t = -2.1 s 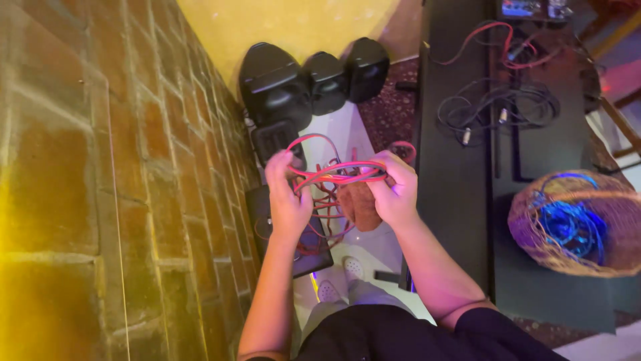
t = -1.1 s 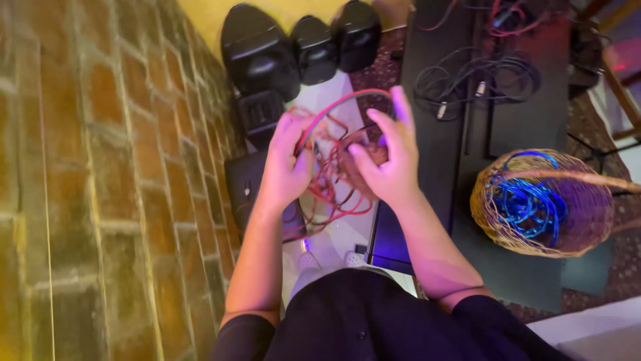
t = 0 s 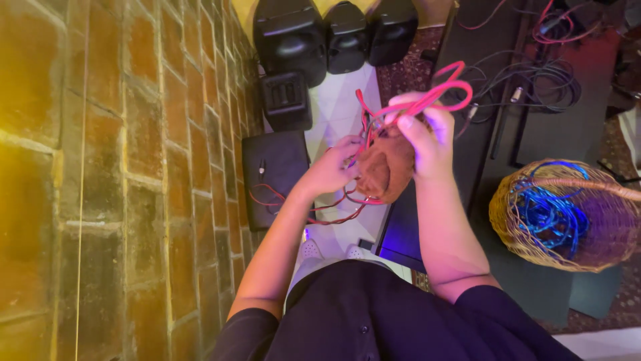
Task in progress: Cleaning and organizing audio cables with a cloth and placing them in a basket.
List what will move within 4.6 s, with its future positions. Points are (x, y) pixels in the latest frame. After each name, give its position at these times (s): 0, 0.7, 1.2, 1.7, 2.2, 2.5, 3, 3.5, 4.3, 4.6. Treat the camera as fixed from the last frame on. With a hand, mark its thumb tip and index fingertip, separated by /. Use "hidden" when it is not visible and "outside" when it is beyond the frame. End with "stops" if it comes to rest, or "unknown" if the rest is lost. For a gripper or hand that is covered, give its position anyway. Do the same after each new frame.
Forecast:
red and black audio cable: (386, 120) (344, 136) (333, 136) (331, 131) (344, 125) (353, 123) (345, 138) (334, 127) (356, 145) (395, 139)
brown cloth: (385, 168) (402, 187) (398, 199) (372, 186) (387, 172) (367, 177) (373, 183) (367, 189) (405, 171) (463, 197)
left hand: (360, 170)/(366, 144) (335, 123)/(336, 105) (299, 103)/(290, 91) (273, 99)/(269, 89) (300, 122)/(302, 117) (314, 143)/(310, 119) (334, 104)/(345, 111) (329, 106)/(342, 108) (369, 136)/(374, 147) (416, 159)/(412, 170)
right hand: (403, 120)/(395, 104) (386, 140)/(375, 126) (369, 172)/(356, 145) (365, 152)/(365, 128) (389, 126)/(401, 112) (367, 139)/(368, 121) (364, 139)/(365, 128) (343, 154)/(345, 146) (406, 136)/(411, 131) (476, 171)/(482, 172)

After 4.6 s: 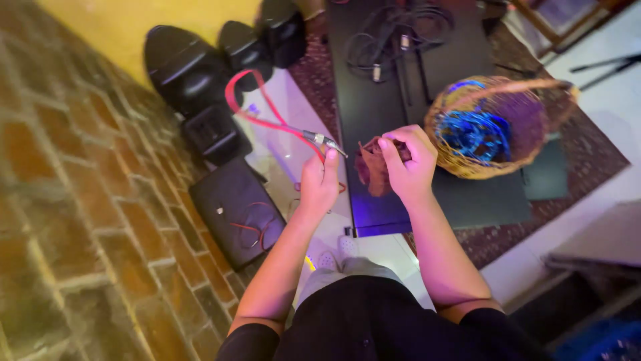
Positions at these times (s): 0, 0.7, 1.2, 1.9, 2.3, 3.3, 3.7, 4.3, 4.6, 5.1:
red and black audio cable: (306, 138) (343, 148) (383, 166) (324, 155) (294, 183) (296, 199) (288, 192) (290, 197) (297, 202) (281, 205)
brown cloth: (376, 167) (449, 192) (473, 198) (450, 194) stops
left hand: (331, 148)/(335, 158) (372, 152)/(370, 170) (428, 171)/(425, 186) (340, 150)/(350, 170) (291, 168)/(289, 152) (258, 163)/(251, 149) (262, 163)/(264, 146) (232, 171)/(233, 171) (272, 170)/(270, 160) (172, 180)/(177, 178)
right hand: (383, 138)/(389, 136) (452, 170)/(465, 169) (471, 182)/(489, 179) (339, 186)/(335, 161) (288, 158)/(285, 158) (284, 148)/(279, 139) (278, 150)/(270, 123) (304, 138)/(313, 132) (280, 156)/(301, 148) (298, 169)/(290, 161)

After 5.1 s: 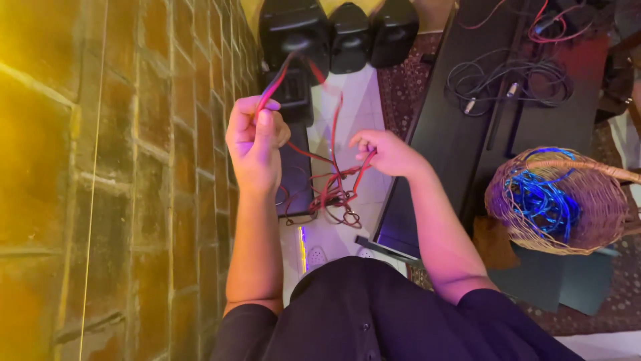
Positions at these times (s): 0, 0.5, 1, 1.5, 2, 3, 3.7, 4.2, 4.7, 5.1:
red and black audio cable: (335, 178) (345, 171) (341, 180) (339, 186) (350, 174) (332, 180) (324, 172) (347, 180) (341, 178) (330, 170)
left hand: (271, 109)/(275, 110) (328, 135)/(332, 118) (286, 94)/(297, 106) (323, 116)/(313, 88) (364, 141)/(365, 131) (341, 137)/(344, 124) (307, 103)/(308, 95) (350, 178)/(352, 155) (321, 122)/(322, 125) (324, 132)/(319, 130)
right hand: (357, 157)/(354, 147) (357, 127)/(354, 132) (346, 150)/(339, 118) (341, 144)/(336, 144) (348, 128)/(348, 95) (358, 116)/(360, 97) (331, 147)/(336, 142) (381, 90)/(386, 96) (380, 100)/(373, 103) (373, 106)/(372, 94)

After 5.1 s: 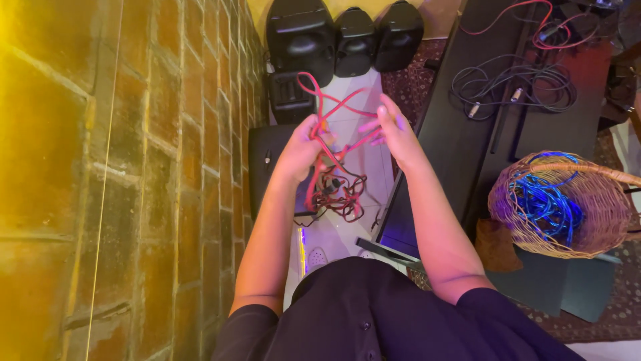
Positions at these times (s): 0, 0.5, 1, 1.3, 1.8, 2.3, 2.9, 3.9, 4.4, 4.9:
red and black audio cable: (335, 170) (346, 164) (350, 170) (349, 169) (335, 171) (338, 174) (327, 173) (358, 170) (350, 177) (355, 169)
left hand: (332, 132)/(326, 130) (347, 150)/(361, 128) (338, 141)/(341, 132) (328, 139)/(333, 131) (329, 137)/(323, 131) (340, 158)/(350, 146) (319, 139)/(317, 103) (331, 159)/(350, 132) (324, 125)/(338, 114) (305, 122)/(323, 109)
right hand: (381, 108)/(379, 96) (344, 152)/(341, 131) (345, 153)/(348, 146) (356, 147)/(346, 138) (358, 135)/(374, 117) (394, 93)/(390, 80) (352, 138)/(350, 118) (415, 89)/(412, 93) (379, 108)/(374, 112) (379, 112)/(377, 100)

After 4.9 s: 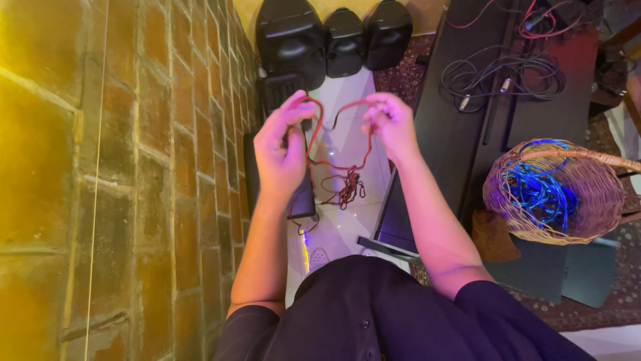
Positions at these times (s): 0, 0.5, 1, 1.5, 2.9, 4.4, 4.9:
red and black audio cable: (349, 170) (361, 172) (344, 178) (334, 169) (354, 174) (356, 151) (346, 150)
left hand: (295, 127)/(311, 114) (353, 155)/(342, 131) (338, 117)/(347, 122) (306, 106)/(318, 118) (331, 149)/(329, 149) (346, 154)/(339, 162) (327, 107)/(330, 89)
right hand: (370, 113)/(368, 101) (388, 93)/(392, 62) (353, 168)/(349, 120) (330, 186)/(322, 171) (421, 88)/(412, 107) (429, 145)/(449, 126) (336, 168)/(344, 153)

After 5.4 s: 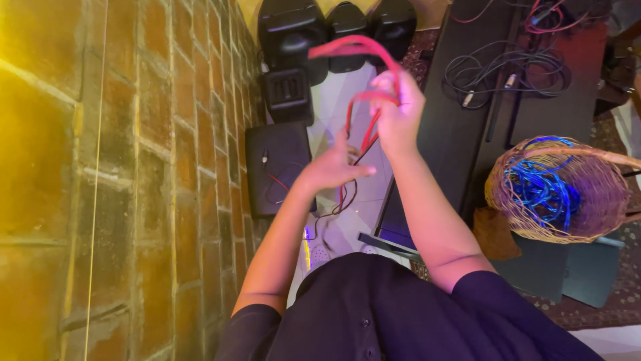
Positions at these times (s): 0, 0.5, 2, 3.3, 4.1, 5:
red and black audio cable: (363, 140) (349, 164) (389, 207) (451, 180) (431, 204) (375, 226)
brown cloth: (495, 234) (495, 234) (495, 234) (504, 220) (475, 213) (373, 175)
left hand: (371, 165)/(342, 122) (355, 140)/(346, 123) (387, 203)/(388, 207) (488, 221)/(495, 204) (432, 212)/(440, 199) (365, 178)/(363, 175)
right hand: (376, 88)/(373, 84) (373, 105)/(391, 82) (450, 178)/(456, 160) (511, 237)/(521, 222) (509, 219)/(511, 211) (391, 183)/(379, 168)

